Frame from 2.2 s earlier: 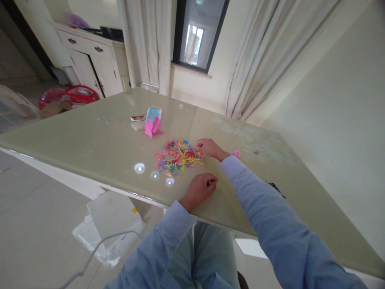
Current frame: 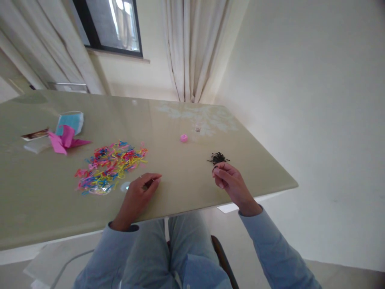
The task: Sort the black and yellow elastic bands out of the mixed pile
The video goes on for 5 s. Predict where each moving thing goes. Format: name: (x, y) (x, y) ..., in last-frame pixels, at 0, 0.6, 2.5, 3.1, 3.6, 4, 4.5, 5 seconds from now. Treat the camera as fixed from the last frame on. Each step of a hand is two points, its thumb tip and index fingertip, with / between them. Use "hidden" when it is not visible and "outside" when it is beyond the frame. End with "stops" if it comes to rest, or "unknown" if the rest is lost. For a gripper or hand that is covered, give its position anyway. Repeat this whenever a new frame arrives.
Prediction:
black elastic band: (215, 167) (228, 159) hidden hidden hidden hidden hidden hidden
black elastic band: hidden hidden hidden hidden hidden hidden (96, 151) (114, 161)
left hand: (159, 179)/(161, 178) (160, 179)/(161, 178) (96, 154)/(101, 155) (93, 155)/(97, 154) (96, 157)/(101, 158) (96, 157)/(98, 160) (93, 155)/(92, 160) (117, 165)/(115, 171)
right hand: (215, 169)/(217, 171) (228, 161)/(229, 163) (185, 177)/(183, 178) stops

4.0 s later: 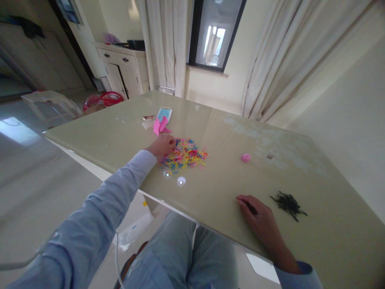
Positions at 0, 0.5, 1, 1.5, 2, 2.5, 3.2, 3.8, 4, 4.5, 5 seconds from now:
black elastic band: hidden (177, 141) (196, 156) (252, 181) (298, 193) (304, 200) hidden hidden hidden hidden hidden
left hand: (173, 145)/(172, 147) (176, 143)/(173, 147) (199, 161)/(191, 164) (257, 185)/(245, 188) (303, 200)/(289, 197) (293, 198)/(296, 200) (285, 192)/(282, 194) (210, 183)/(208, 184) (209, 184)/(208, 185) (206, 178)/(206, 180) (204, 177)/(205, 178)
right hand: (240, 201)/(236, 200) (240, 201)/(236, 200) (241, 201)/(236, 200) (241, 202)/(235, 200) (237, 202)/(234, 204) (237, 204)/(233, 202) (238, 202)/(232, 200) (241, 200)/(236, 200) (241, 196)/(238, 196) (199, 153)/(196, 151) (194, 151)/(192, 153)

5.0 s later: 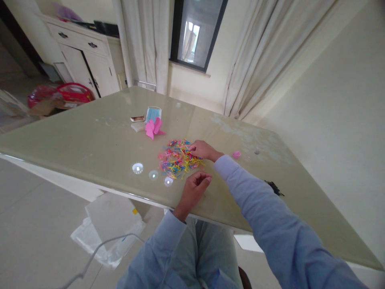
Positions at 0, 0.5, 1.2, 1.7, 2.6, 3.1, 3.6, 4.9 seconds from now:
black elastic band: hidden hidden hidden (200, 158) (206, 156) (220, 165) (266, 193) hidden
right hand: (192, 153)/(189, 155) (197, 154)/(194, 155) (202, 158)/(200, 159) (203, 159)/(200, 161) (208, 158)/(206, 158) (222, 168)/(222, 166) (268, 199)/(267, 197) (284, 194)/(283, 193)

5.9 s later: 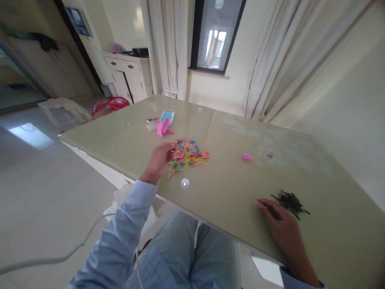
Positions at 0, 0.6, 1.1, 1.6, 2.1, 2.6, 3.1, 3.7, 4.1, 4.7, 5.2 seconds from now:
black elastic band: hidden hidden hidden hidden (178, 144) (178, 143) (182, 144) (188, 146) (193, 147) (238, 183) (283, 203)
left hand: (176, 144)/(177, 146) (179, 142)/(181, 142) (178, 141)/(180, 141) (178, 140)/(180, 140) (176, 142)/(179, 142) (176, 145)/(177, 144) (177, 144)/(177, 145) (178, 143)/(178, 144) (192, 148)/(192, 149) (240, 187)/(233, 183) (287, 209)/(280, 205)

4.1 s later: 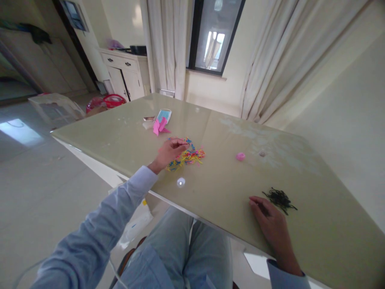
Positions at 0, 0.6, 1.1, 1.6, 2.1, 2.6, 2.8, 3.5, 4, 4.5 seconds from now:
black elastic band: (188, 145) (230, 179) (272, 198) hidden hidden hidden hidden hidden hidden hidden
left hand: (188, 146)/(187, 147) (232, 183)/(226, 179) (275, 204)/(269, 200) (285, 196)/(285, 197) (242, 185)/(243, 186) (202, 186)/(205, 188) (200, 183)/(203, 186) (197, 191)/(204, 194) (196, 189)/(205, 190) (195, 185)/(205, 186)
right hand: (252, 202)/(250, 200) (254, 202)/(249, 199) (252, 203)/(247, 202) (251, 205)/(246, 207) (253, 204)/(247, 201) (247, 196)/(246, 195) (221, 178)/(221, 178) (175, 141)/(172, 141) (177, 141)/(176, 143) (183, 141)/(183, 144)

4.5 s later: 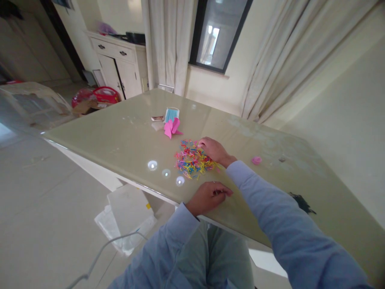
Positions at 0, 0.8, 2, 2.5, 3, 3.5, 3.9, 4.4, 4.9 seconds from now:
black elastic band: hidden (230, 169) (318, 215) (310, 211) hidden hidden hidden hidden hidden
left hand: (223, 195)/(233, 196) (225, 191)/(229, 193) (225, 190)/(224, 188) (225, 190)/(224, 188) (226, 189)/(224, 188) (225, 188)/(224, 187) (193, 167)/(193, 163) (192, 167)/(192, 162) (185, 157)/(185, 157)
right hand: (200, 145)/(199, 147) (235, 174)/(233, 168) (323, 221)/(316, 212) (319, 215)/(313, 209) (316, 208)/(307, 203) (292, 212)/(284, 206) stops

